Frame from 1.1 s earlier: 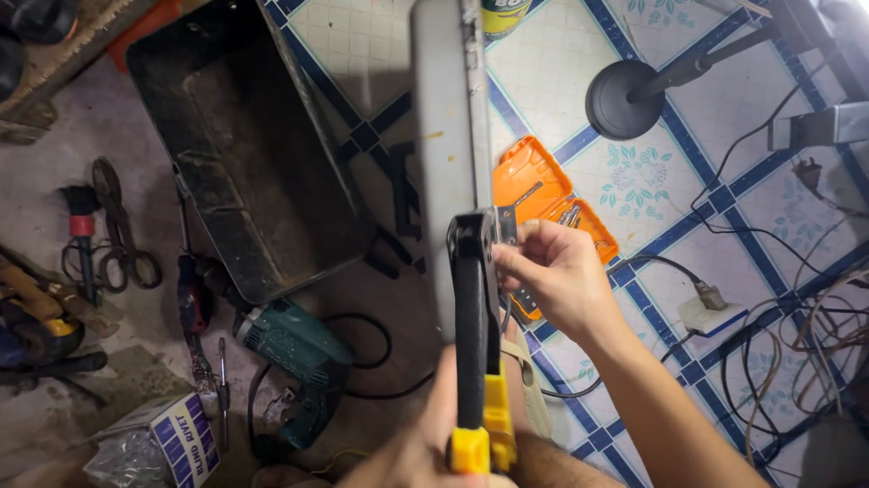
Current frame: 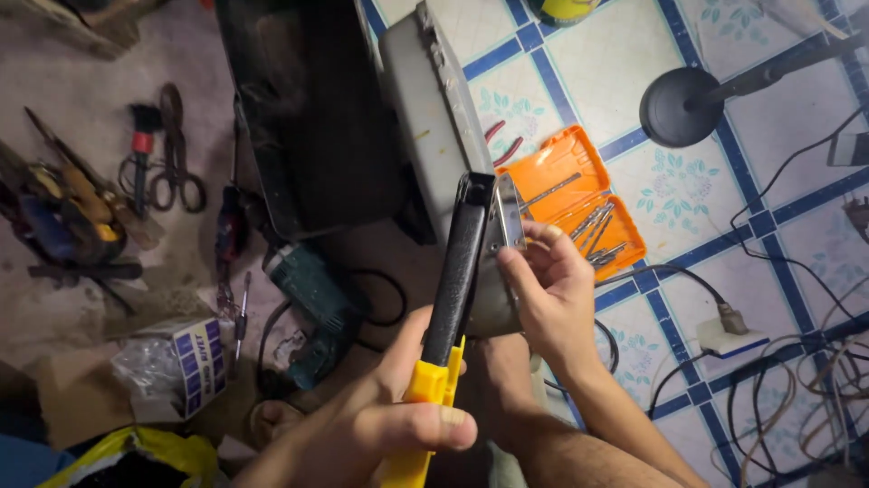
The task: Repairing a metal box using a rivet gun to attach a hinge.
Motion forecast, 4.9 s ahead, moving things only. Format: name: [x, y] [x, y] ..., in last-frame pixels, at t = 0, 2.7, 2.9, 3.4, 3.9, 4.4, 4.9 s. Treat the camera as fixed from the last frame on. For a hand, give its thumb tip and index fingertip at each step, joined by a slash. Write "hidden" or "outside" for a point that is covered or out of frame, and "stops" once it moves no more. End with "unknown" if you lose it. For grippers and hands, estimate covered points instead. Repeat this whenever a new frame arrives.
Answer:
black and yellow rivet gun: [443, 346] hidden [446, 346] [444, 349] [414, 363] [399, 353] [418, 342]
grey metal box lid: [437, 156] [478, 133] [470, 130] [464, 141] [424, 164] [437, 138] [444, 148]
small metal hinge: [506, 220] [521, 222] [501, 210] [511, 210] [486, 221] [488, 216] [482, 212]
right hand: [506, 254]/[514, 232] [514, 255]/[515, 247] [508, 241]/[504, 236] [492, 228]/[495, 201] [484, 247]/[485, 239] [480, 241]/[479, 237] [478, 229]/[474, 228]

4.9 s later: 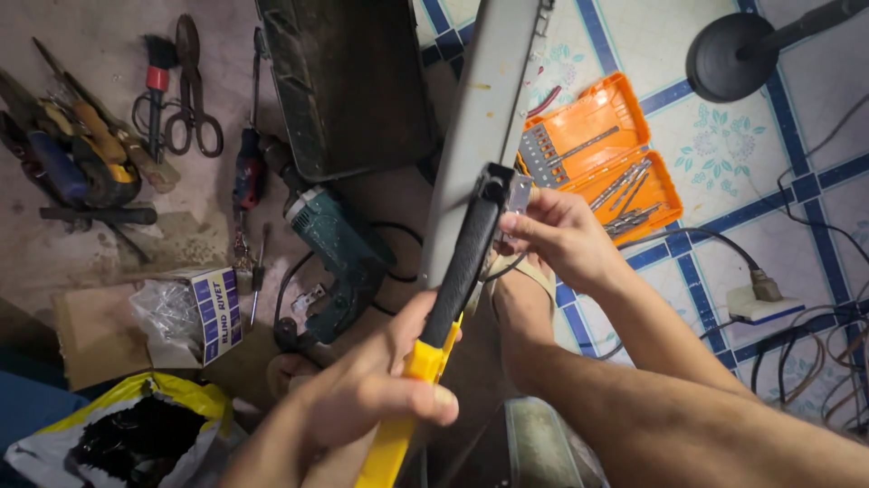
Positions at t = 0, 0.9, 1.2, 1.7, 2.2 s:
black and yellow rivet gun: [439, 332] [431, 317] [417, 305] [415, 330] [425, 348]
grey metal box lid: [482, 129] [476, 125] [462, 113] [458, 136] [452, 138]
small metal hinge: [517, 201] [525, 194] [505, 181] [499, 199] [492, 196]
left hand: [438, 409]/[474, 326] [416, 415]/[432, 294] [405, 413]/[446, 300] [417, 356]/[440, 331] [411, 339]/[421, 332]
right hand: [511, 219]/[506, 218] [514, 216]/[514, 208] [496, 207]/[494, 193] [487, 225]/[481, 202] [478, 229]/[480, 211]

